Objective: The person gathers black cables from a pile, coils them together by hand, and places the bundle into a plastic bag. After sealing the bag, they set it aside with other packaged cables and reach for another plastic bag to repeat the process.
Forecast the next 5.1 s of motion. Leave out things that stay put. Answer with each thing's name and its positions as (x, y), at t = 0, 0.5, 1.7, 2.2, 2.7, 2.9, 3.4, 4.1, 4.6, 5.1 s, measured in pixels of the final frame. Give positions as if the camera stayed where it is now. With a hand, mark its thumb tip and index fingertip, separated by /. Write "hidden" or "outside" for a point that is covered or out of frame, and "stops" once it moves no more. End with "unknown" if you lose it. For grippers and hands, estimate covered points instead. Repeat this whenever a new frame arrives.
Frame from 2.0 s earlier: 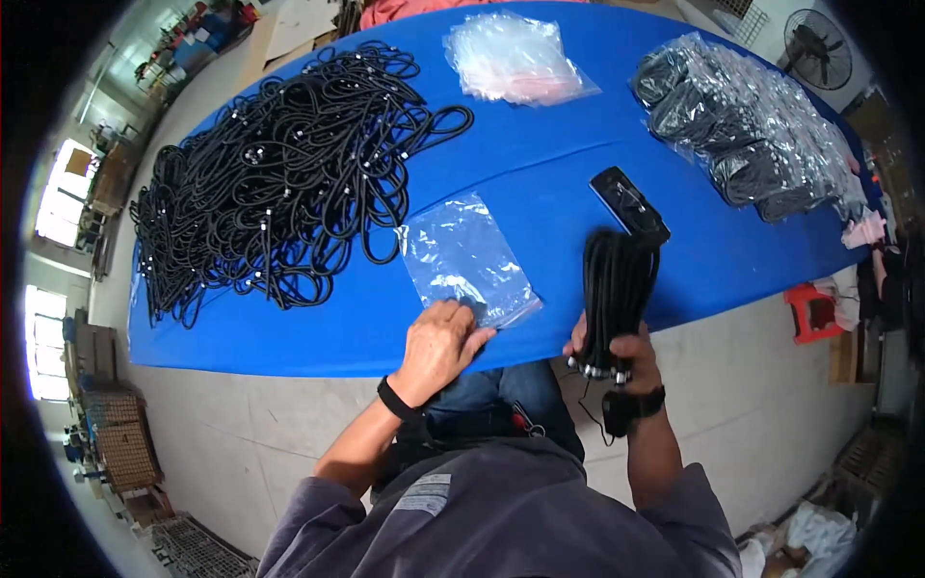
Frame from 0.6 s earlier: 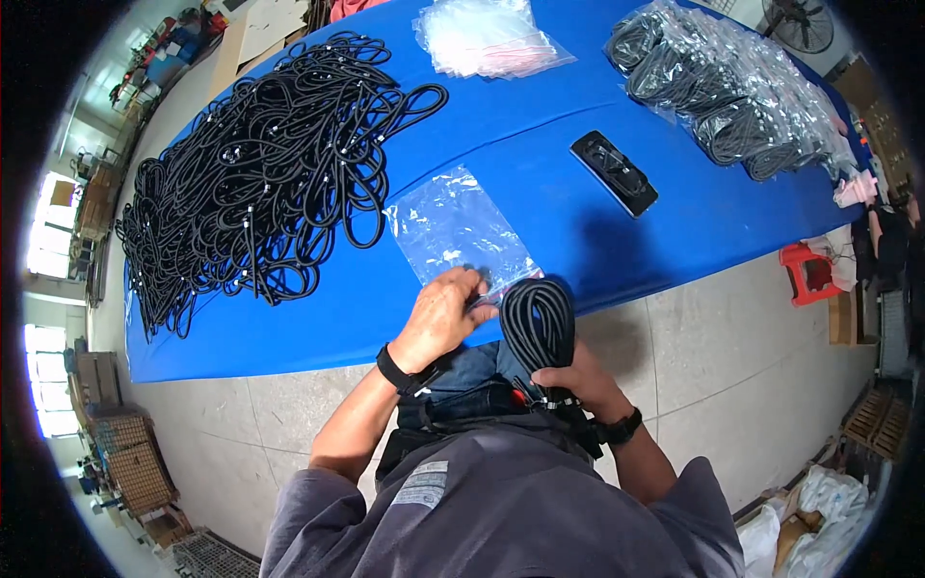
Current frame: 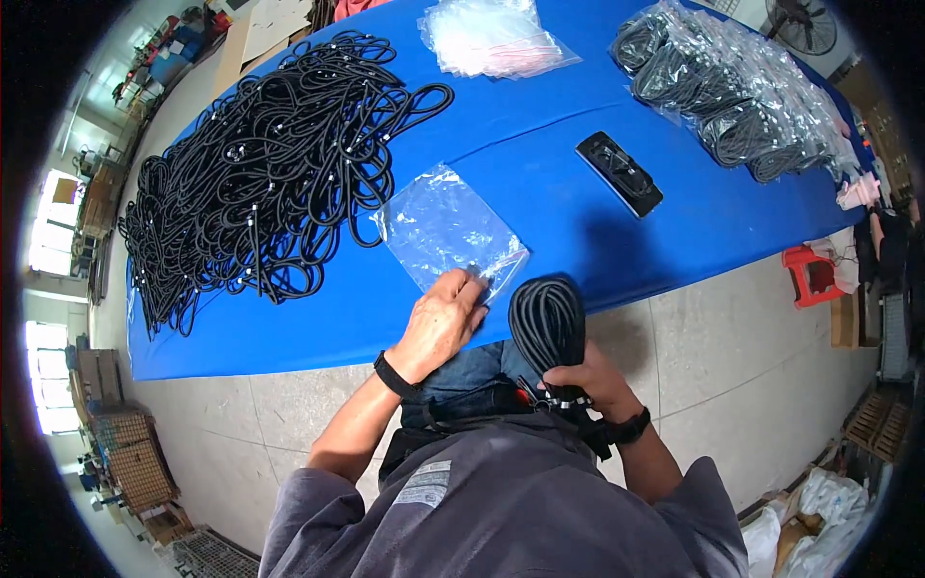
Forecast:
coiled bundle of black cables: (551, 335) (513, 323) (491, 295) (424, 247) (360, 271) (347, 272) (304, 271) (352, 387) (357, 313) (317, 277)
clear zip plastic bag: (451, 236) (437, 235) (446, 221) (417, 207) (364, 270) (350, 271) (303, 268) (343, 374) (351, 302) (311, 264)
left hand: (476, 308)/(481, 286) (465, 304)/(469, 283) (408, 285)/(409, 262) (387, 234)/(452, 238) (344, 311)/(354, 283) (332, 319)/(316, 289) (243, 287)/(229, 288) (242, 341)/(231, 337) (235, 297)/(236, 288) (228, 266)/(214, 256)
right hand: (550, 376)/(541, 334) (509, 361)/(500, 316) (492, 349)/(473, 293) (461, 279)/(463, 270) (384, 281)/(418, 267) (378, 290)/(408, 268) (380, 238)/(412, 204) (439, 285)/(453, 257) (437, 225)/(449, 207) (400, 218)/(419, 172)

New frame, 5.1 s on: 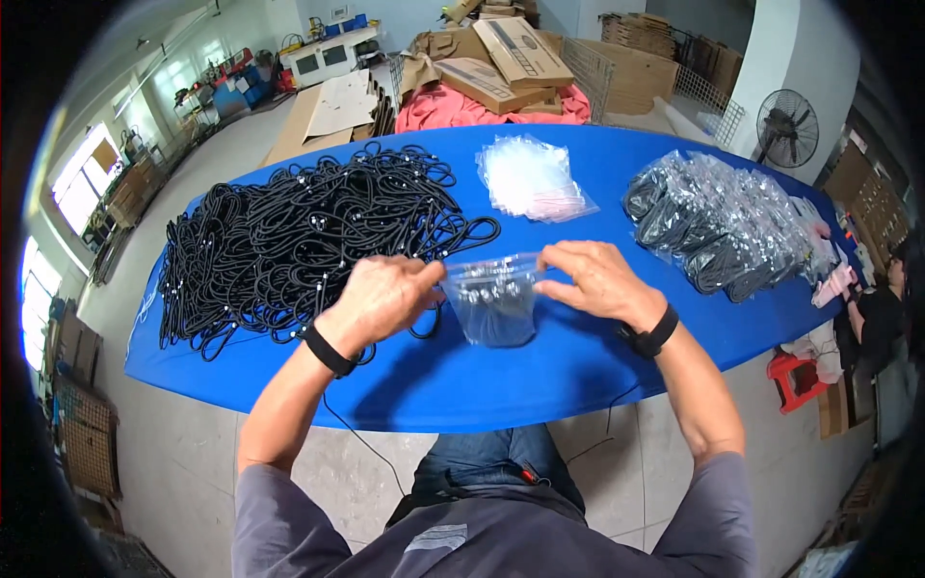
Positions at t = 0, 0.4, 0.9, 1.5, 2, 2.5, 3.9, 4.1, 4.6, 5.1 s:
coiled bundle of black cables: (496, 306) (486, 319) (487, 320) (507, 306) (484, 328) (463, 352) (538, 298) (583, 265) (699, 227) (690, 220)
clear zip plastic bag: (494, 299) (485, 311) (487, 312) (509, 299) (482, 320) (460, 348) (540, 292) (586, 258) (701, 223) (691, 216)
left hand: (435, 287)/(425, 278) (448, 299)/(437, 297) (474, 300)/(467, 276) (493, 282)/(491, 268) (474, 298)/(478, 290) (448, 325)/(455, 311) (513, 250)/(515, 243) (553, 235)/(543, 210) (567, 327)/(565, 273) unknown
right hand: (542, 289)/(553, 271) (512, 289)/(525, 285) (511, 289)/(522, 286) (528, 271)/(530, 254) (517, 291)/(519, 285) (495, 318)/(491, 312) (554, 299)/(552, 264) (609, 266)/(607, 238) (704, 228)/(709, 222) (700, 218)/(710, 208)

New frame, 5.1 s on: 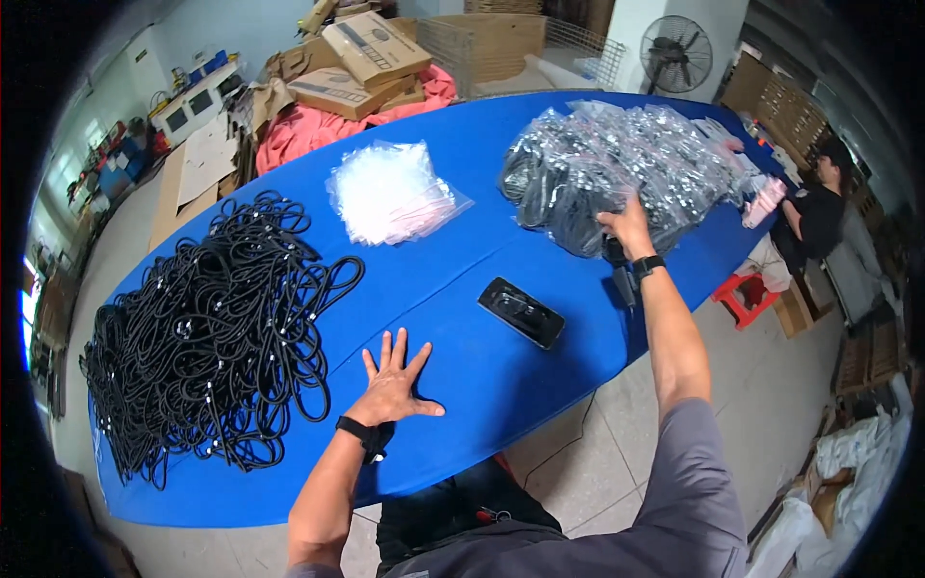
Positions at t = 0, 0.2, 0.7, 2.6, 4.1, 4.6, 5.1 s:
clear zip plastic bag: hidden hidden hidden (401, 199) (401, 436) stops
pile of loose black cables: (211, 342) (211, 342) (211, 342) (211, 342) (211, 342) (190, 393) (217, 331)
right hand: (603, 213)/(616, 193) (609, 211)/(627, 192) (632, 229)/(681, 232) (375, 202)/(383, 192) (436, 502)/(408, 476) (365, 347)/(356, 348) (386, 298)/(376, 303)

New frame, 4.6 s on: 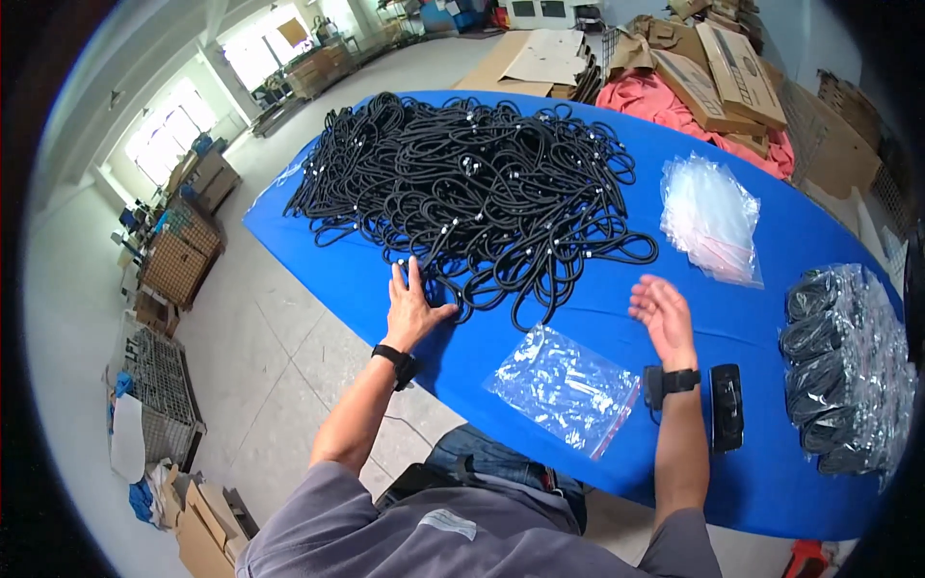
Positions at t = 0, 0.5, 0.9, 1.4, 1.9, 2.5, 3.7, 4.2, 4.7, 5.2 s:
pile of loose black cables: (465, 191) (529, 172) (514, 170) (506, 160) (505, 158) (526, 159) (545, 164) (562, 153) (526, 155) (545, 156)
left hand: (444, 302)/(417, 261) (489, 179)/(473, 150) (569, 192)/(570, 179) (475, 138)/(473, 105) (462, 125)/(465, 99) (549, 136)/(567, 113) (523, 227)/(540, 225) (664, 253)/(688, 242) (576, 218)/(592, 211) (617, 192)/(616, 178)
right hand: (651, 291)/(640, 285) (686, 273)/(675, 269) (683, 274)/(673, 270) (667, 245)/(659, 243) (665, 238)/(656, 236) (676, 254)/(667, 252) (689, 270)/(679, 269) (690, 267)/(680, 266) (686, 267)/(676, 266) (694, 267)/(685, 266)

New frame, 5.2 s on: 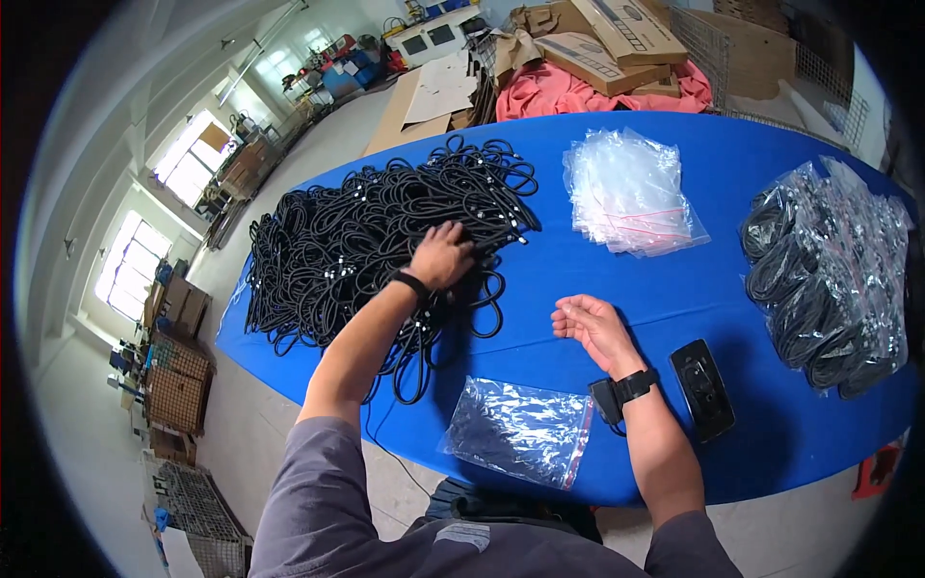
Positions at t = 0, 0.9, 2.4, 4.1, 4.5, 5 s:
small bunch of black cables: hidden hidden hidden (489, 285) (392, 243) (475, 291)
pile of loose black cables: (383, 253) (427, 210) (375, 281) (400, 278) stops
left hand: (469, 252)/(466, 237) (516, 156)/(507, 142) (402, 308)/(405, 294) (458, 282)/(470, 259) (390, 232)/(384, 200) (483, 287)/(484, 280)
right hand: (567, 303)/(559, 304) (564, 244)/(557, 247) (585, 334)/(576, 329) (608, 337)/(600, 335) (603, 335)/(595, 333) (599, 337)/(592, 331)

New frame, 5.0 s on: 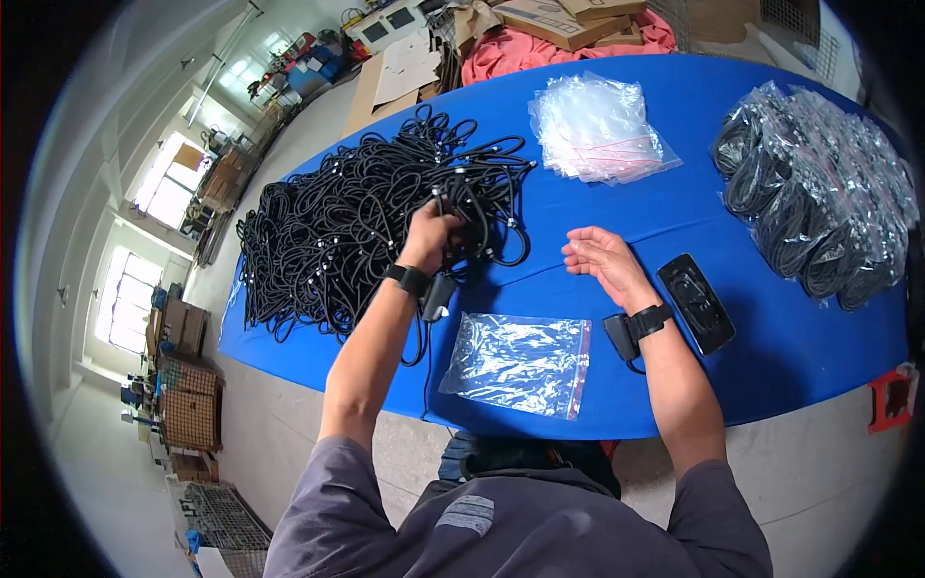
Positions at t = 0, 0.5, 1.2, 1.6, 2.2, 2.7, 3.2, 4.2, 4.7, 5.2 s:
small bunch of black cables: (451, 220) (448, 203) (458, 218) (460, 216) (476, 217) (529, 231) (571, 221) (582, 211) (575, 234) (528, 258)
left hand: (458, 215)/(458, 209) (455, 197)/(455, 187) (442, 228)/(440, 189) (447, 213)/(455, 192) (474, 212)/(470, 196) (520, 224)/(520, 202) (566, 235)/(577, 174) (590, 211)/(579, 168) (569, 253)/(562, 212) (521, 257)/(535, 250)
right hand: (574, 240)/(567, 239) (579, 242)/(573, 240) (574, 242)/(568, 242) (576, 241)/(570, 241) (578, 240)/(572, 239) (607, 217)/(596, 188) (588, 225)/(592, 193) (587, 240)/(593, 180) (578, 234)/(572, 214) (552, 241)/(536, 234)

